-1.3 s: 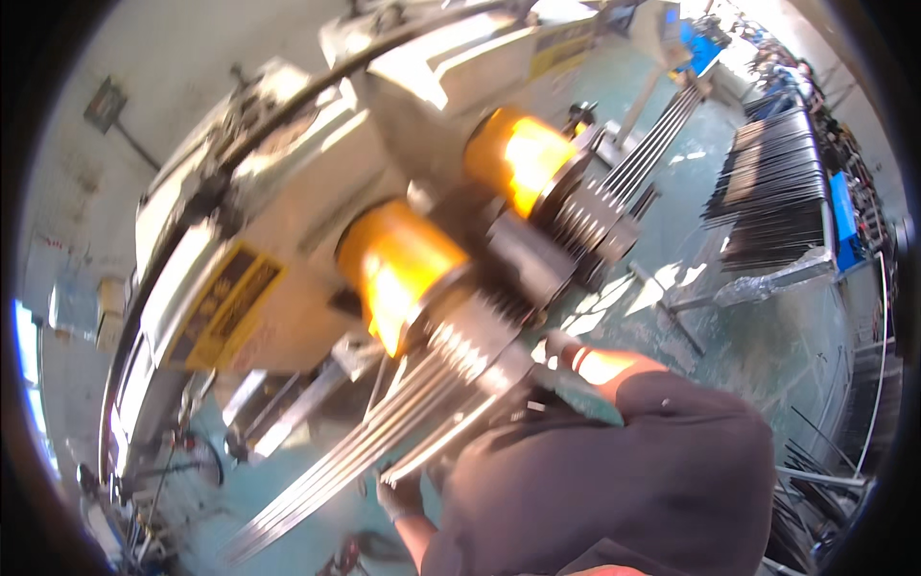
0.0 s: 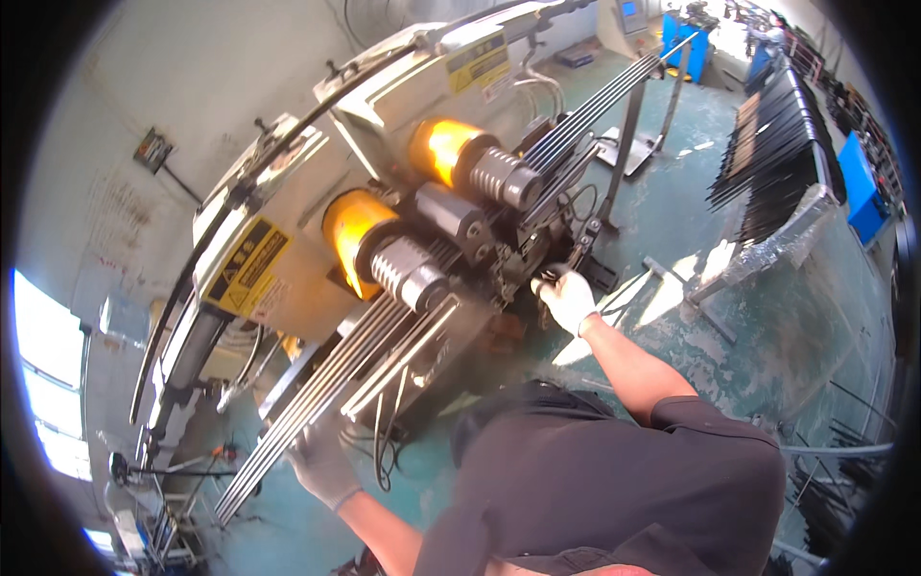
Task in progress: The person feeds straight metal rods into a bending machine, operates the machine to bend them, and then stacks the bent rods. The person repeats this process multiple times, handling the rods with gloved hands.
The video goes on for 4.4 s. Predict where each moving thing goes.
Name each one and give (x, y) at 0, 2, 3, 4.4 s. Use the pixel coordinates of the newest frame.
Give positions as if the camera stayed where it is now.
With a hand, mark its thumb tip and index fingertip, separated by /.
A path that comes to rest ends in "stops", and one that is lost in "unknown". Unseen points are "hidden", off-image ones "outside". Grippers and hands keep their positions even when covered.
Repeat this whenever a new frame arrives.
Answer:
bundle of dark metal rods: (468, 256) (451, 272) (461, 268) (457, 256)
left hand: (291, 443)/(308, 428) (282, 126)/(271, 132) (218, 131)/(223, 138) (248, 163)/(248, 165)
right hand: (536, 284)/(540, 274) (462, 208)/(462, 200) (463, 209)/(468, 201) (469, 231)/(462, 221)

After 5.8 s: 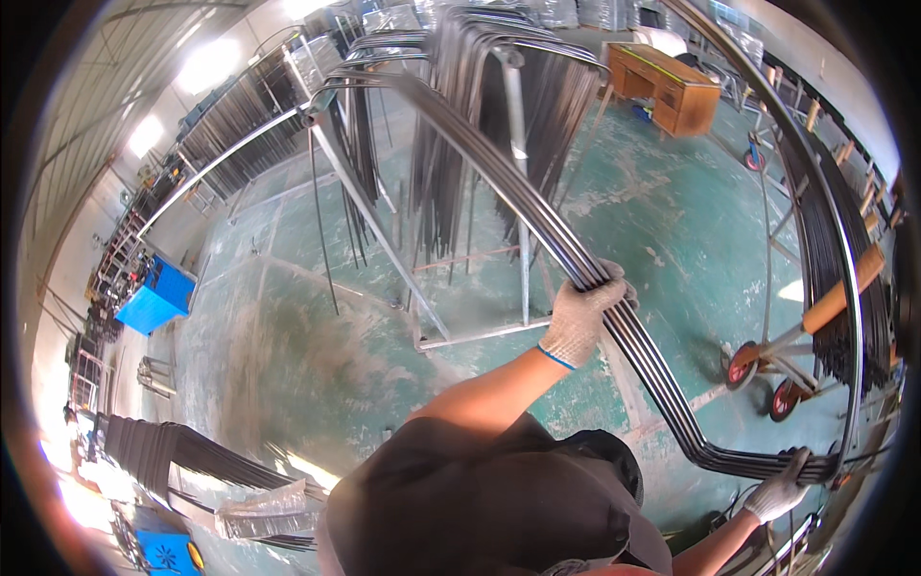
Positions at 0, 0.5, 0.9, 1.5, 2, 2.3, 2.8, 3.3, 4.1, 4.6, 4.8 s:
bundle of dark metal rods: (760, 465) (659, 156) (454, 64) (364, 69) (376, 45) (382, 41) hidden hidden hidden hidden hidden
small bunch of U-shaped metal rods: (360, 82) (360, 82) (360, 82) (365, 60) (378, 41) (382, 36) hidden hidden hidden hidden hidden
left hand: (624, 287)/(621, 276) (450, 161)/(453, 159) (419, 177)/(421, 173) (380, 186)/(374, 179) (384, 224)/(378, 218) (393, 237)/(391, 234) (438, 350)/(436, 347) (629, 310)/(629, 310) (797, 341)/(797, 341) (823, 343)/(823, 341) (837, 340)/(837, 337)
right hand: (805, 449)/(805, 450) (701, 93)/(716, 92) (402, 19)/(415, 12) (356, 70)/(355, 63) (374, 42)/(373, 34) (379, 106)/(383, 75) (546, 261)/(545, 248) (761, 311)/(768, 305) (864, 360)/(869, 375) (868, 331)/(870, 343) (867, 335)/(869, 345)

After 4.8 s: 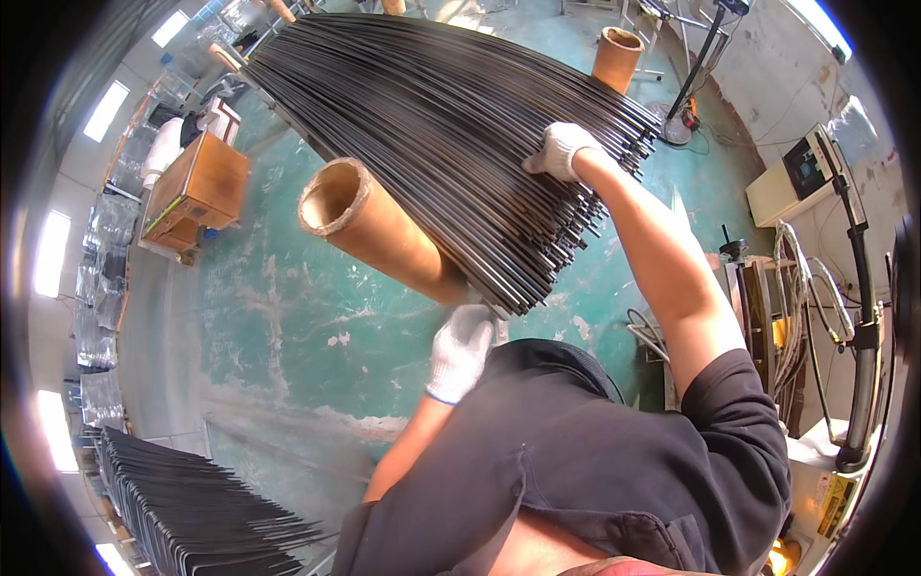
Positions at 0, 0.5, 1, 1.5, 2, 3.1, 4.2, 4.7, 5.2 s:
bundle of dark metal rods: hidden hidden hidden hidden hidden (505, 312) (696, 575) outside outside
left hand: (487, 326)/(484, 314) (476, 314)/(477, 302) (474, 321)/(474, 310) (490, 323)/(493, 312) (484, 336)/(487, 326) (535, 336)/(550, 347) (774, 493)/(780, 486) (783, 414)/(779, 420) (776, 445)/(775, 447)
right hand: (531, 165)/(554, 154) (548, 157)/(570, 177) (547, 186)/(564, 167) (547, 175)/(551, 174) (537, 188)/(551, 170) (625, 507)/(636, 496) outside outside outside

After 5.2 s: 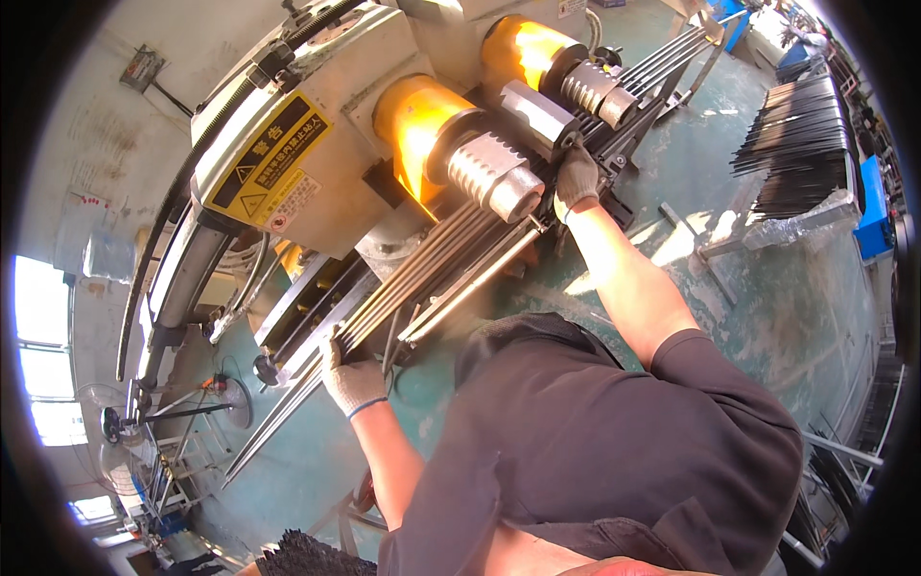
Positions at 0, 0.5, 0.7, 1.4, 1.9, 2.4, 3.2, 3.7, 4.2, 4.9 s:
bundle of dark metal rods: (532, 180) (536, 179) (535, 176) (515, 199) (498, 198) (467, 235) (535, 171) stops
left hand: (326, 340)/(331, 328) (298, 366)/(302, 355) (326, 345)/(332, 333) (273, 416)/(279, 390) (232, 467)/(239, 453) (234, 464)/(236, 445) (256, 479)/(257, 456) (435, 380)/(425, 371) (425, 372)/(426, 367) (294, 402)/(301, 375)
right hand: (557, 149)/(562, 146) (616, 181)/(594, 187) (606, 205)/(592, 214) (574, 255)/(579, 268) (561, 323)/(566, 323) (546, 312)/(552, 313) (533, 324)/(542, 323) (584, 262)/(587, 263) (579, 301)/(586, 306) (580, 161)/(573, 153)

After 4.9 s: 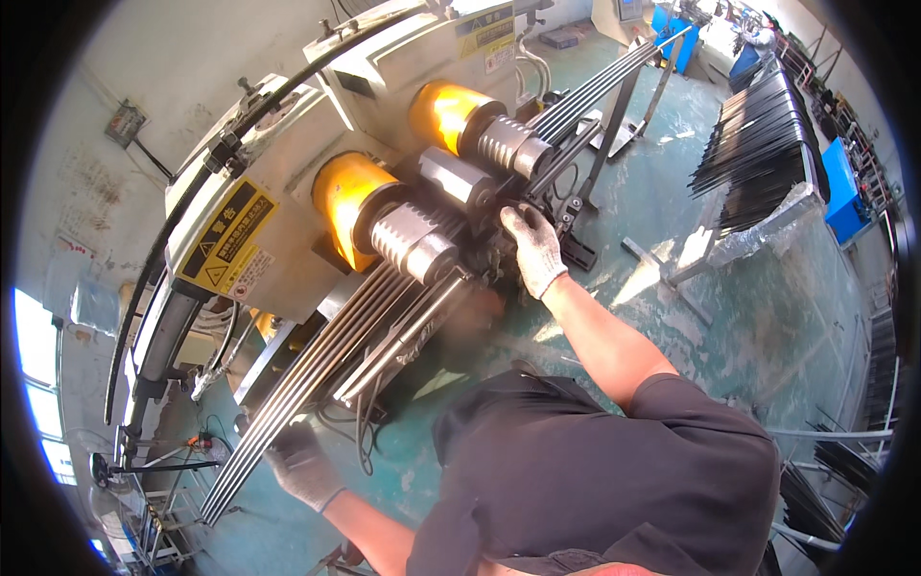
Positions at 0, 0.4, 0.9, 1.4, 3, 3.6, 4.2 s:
bundle of dark metal rods: (468, 226) (476, 228) (470, 233) (484, 230) (483, 223) (473, 219) (479, 211)
left hand: (263, 452)/(269, 428) (200, 445)/(211, 415) (116, 264)/(113, 254) (310, 43)/(291, 41) outside/(276, 20) (171, 170)/(216, 130) (227, 128)/(222, 99)
right hand: (507, 215)/(503, 207) (498, 185)/(488, 184) (474, 190)/(471, 174) (470, 191)/(472, 173) (474, 165)/(477, 170) (481, 202)/(469, 187) (491, 208)/(470, 190)

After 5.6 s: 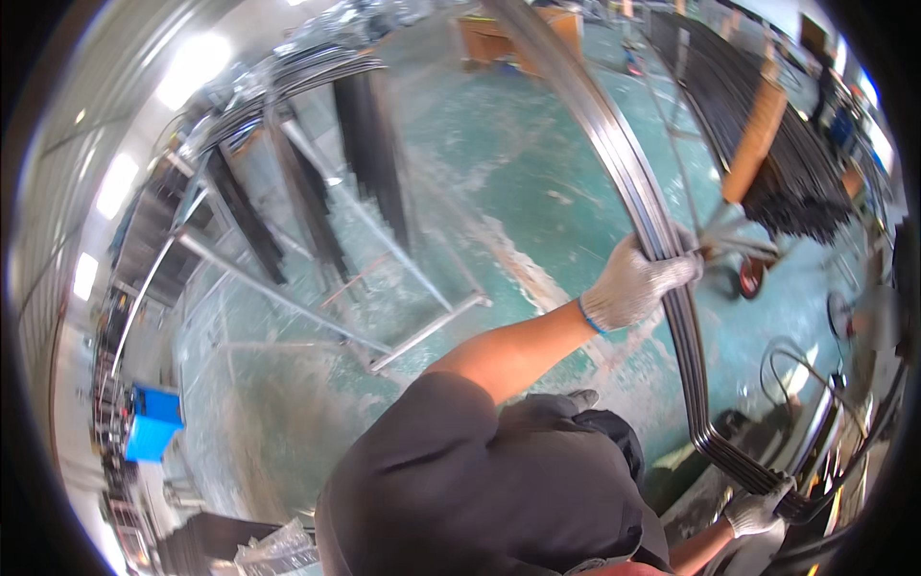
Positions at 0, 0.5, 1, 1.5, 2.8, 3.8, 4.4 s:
bundle of dark metal rods: (745, 474) (677, 276) (333, 118) (319, 85) hidden hidden hidden
left hand: (689, 263)/(690, 242) (379, 227)/(376, 214) (271, 224)/(270, 220) (281, 280)/(292, 270) (786, 162)/(787, 160) stops
right hand: (790, 479)/(791, 473) (715, 217)/(736, 204) (243, 104)/(247, 89) (332, 242)/(321, 223) (824, 190)/(833, 193) (798, 173)/(805, 182) (802, 171)/(805, 190)

